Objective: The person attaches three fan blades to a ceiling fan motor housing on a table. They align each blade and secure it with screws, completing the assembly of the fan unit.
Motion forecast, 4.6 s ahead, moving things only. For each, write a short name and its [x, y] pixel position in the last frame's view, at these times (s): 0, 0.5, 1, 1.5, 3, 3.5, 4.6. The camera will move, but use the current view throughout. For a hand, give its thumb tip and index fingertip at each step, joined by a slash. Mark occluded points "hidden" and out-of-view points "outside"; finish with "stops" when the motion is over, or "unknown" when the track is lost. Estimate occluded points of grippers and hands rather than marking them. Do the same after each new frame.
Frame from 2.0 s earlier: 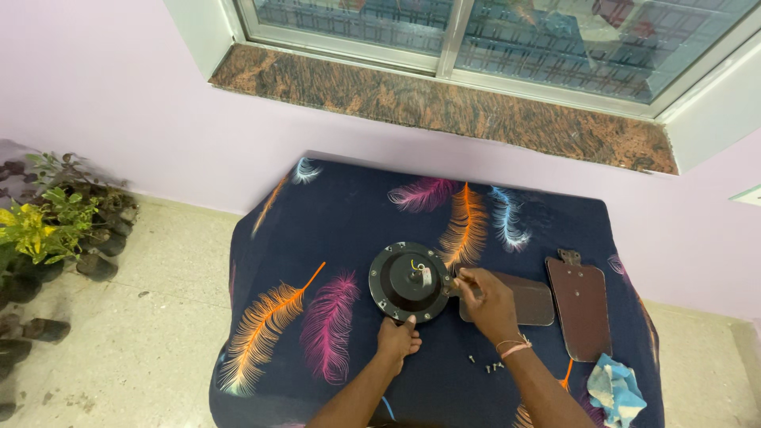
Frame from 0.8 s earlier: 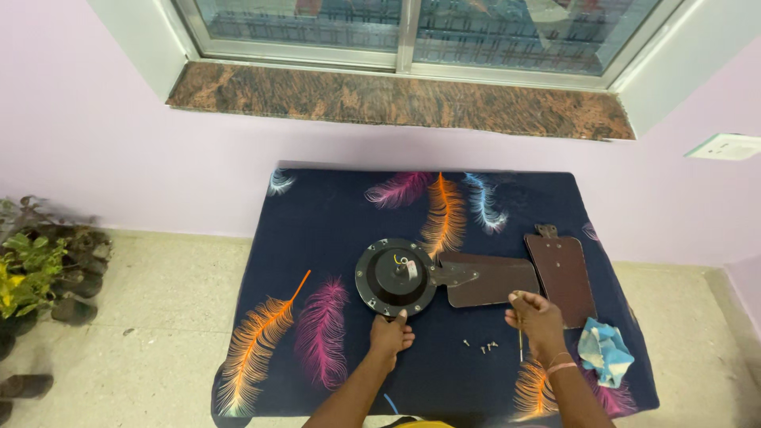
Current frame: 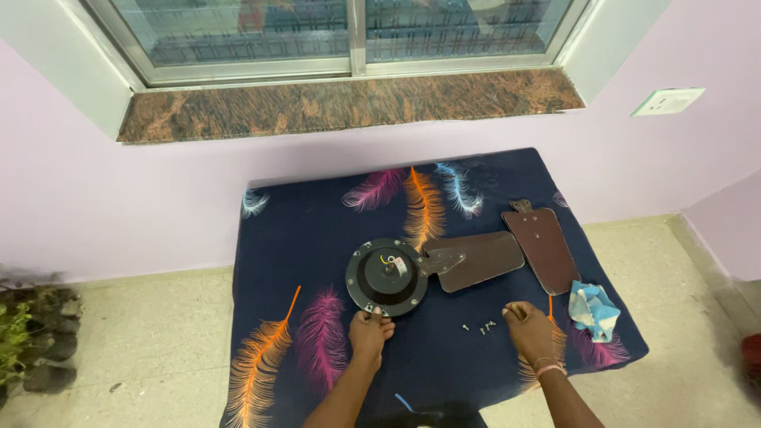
brown fan blade: [541, 247] [545, 245] [551, 243] [550, 244] [357, 372] [368, 372] [371, 378]
yellow-handled screwdriver: [512, 313] [539, 288] [534, 282] hidden [440, 317] [412, 322] [505, 314]
left hand: [377, 308]/[382, 315] [380, 309]/[384, 315] [383, 307]/[388, 315] [387, 306]/[387, 314] [351, 323]/[356, 331] [358, 324]/[360, 335] [355, 329]/[343, 314]
right hand: [505, 311]/[511, 307] [537, 287]/[547, 280] [544, 280]/[548, 283] [538, 278]/[550, 280] [431, 316]/[429, 314] [407, 323]/[405, 326] [502, 319]/[498, 312]

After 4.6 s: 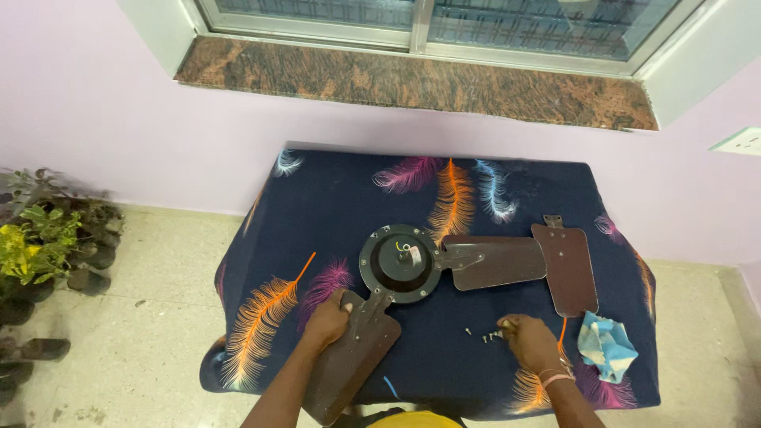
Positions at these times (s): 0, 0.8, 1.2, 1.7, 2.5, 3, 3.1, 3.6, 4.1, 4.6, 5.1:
yellow-handled screwdriver: [507, 326] [463, 321] [411, 295] [405, 294] [393, 296] [386, 295] [386, 296] [387, 294] [388, 294] [391, 293] [398, 270]
small metal screw: [468, 331] [454, 323] [400, 297] [394, 296] hidden hidden hidden hidden hidden hidden hidden
right hand: [502, 330]/[500, 321] [456, 324]/[454, 316] [401, 298]/[399, 288] [397, 297]/[395, 288] [394, 298]/[386, 292] [387, 297]/[383, 293] [388, 297]/[386, 292] [387, 297]/[389, 293] [384, 297]/[388, 293] [385, 299]/[386, 289] [389, 279]/[386, 261]

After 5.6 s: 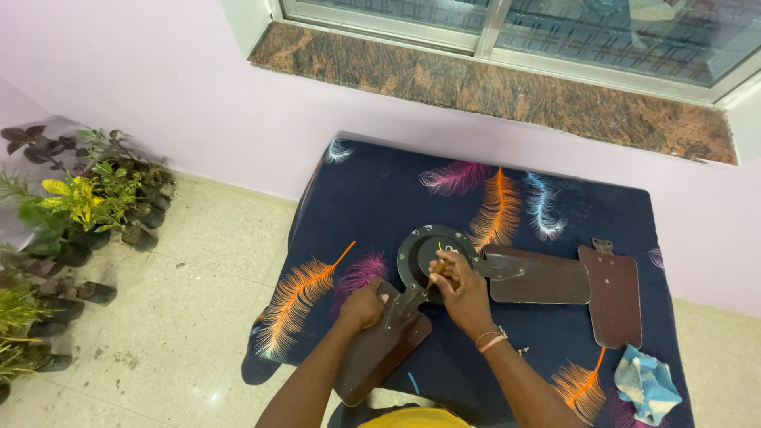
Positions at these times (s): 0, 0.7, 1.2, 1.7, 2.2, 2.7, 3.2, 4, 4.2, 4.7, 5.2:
right hand: [433, 276]/[437, 252] [429, 279]/[431, 257] [425, 283]/[432, 261] [429, 284]/[432, 264] [433, 281]/[437, 269] [425, 285]/[432, 274] [426, 284]/[433, 274] [428, 289]/[431, 276] [425, 285]/[432, 278] [424, 285]/[429, 276] [421, 293]/[429, 279]

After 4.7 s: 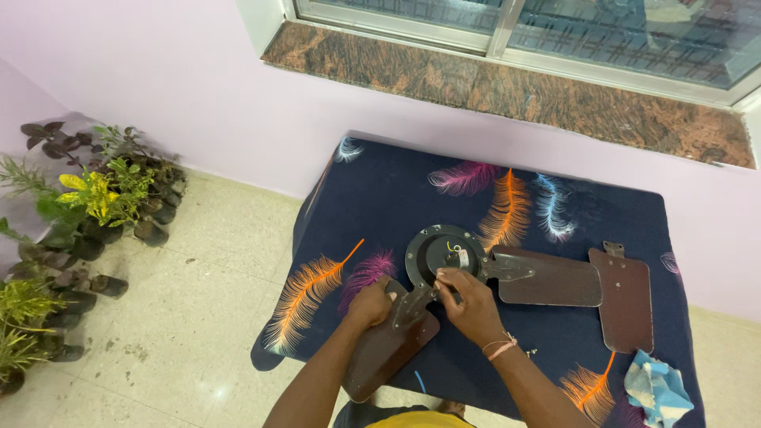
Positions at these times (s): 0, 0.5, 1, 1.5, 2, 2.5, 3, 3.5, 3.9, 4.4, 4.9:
yellow-handled screwdriver: [436, 285] [435, 288] [439, 285] [441, 288] [444, 285] [448, 285] [468, 271] [482, 278] [481, 280] [484, 283] [487, 285]
right hand: [436, 284]/[440, 275] [432, 292]/[440, 279] [438, 285]/[442, 273] [434, 289]/[443, 278] [439, 290]/[444, 275] [440, 291]/[447, 275] [473, 271]/[484, 262] [490, 273]/[500, 268] [488, 271]/[500, 266] [489, 275]/[501, 268] [496, 277]/[507, 269]

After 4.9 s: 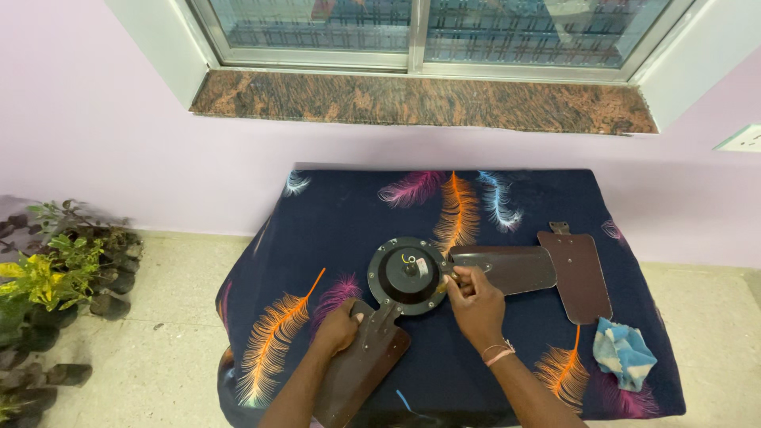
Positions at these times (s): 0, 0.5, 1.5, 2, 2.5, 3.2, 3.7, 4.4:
yellow-handled screwdriver: [440, 288] [432, 287] [429, 291] [434, 295] [461, 308] [472, 324] [469, 323] [477, 304]
right hand: [446, 278]/[455, 268] [439, 278]/[448, 267] [434, 284]/[440, 272] [439, 286]/[444, 275] [472, 285]/[474, 280] [475, 291]/[480, 276] [471, 290]/[474, 278] [488, 271]/[509, 243]

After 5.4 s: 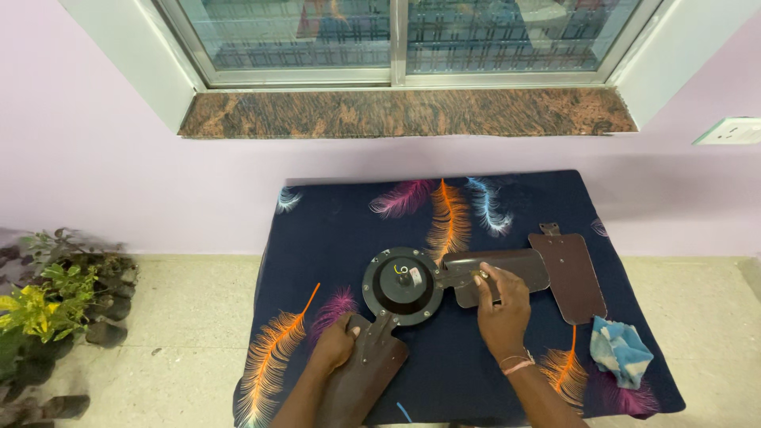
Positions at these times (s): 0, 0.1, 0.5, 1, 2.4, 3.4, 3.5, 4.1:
yellow-handled screwdriver: [480, 281] [478, 282] [435, 305] [405, 308] [398, 312] [437, 280] [438, 281] [519, 312]
right hand: [476, 280]/[483, 265] [473, 283]/[478, 268] [441, 297]/[437, 280] [410, 307]/[410, 294] [394, 313]/[403, 301] [449, 278]/[457, 271] [445, 276]/[451, 265] [508, 317]/[512, 310]

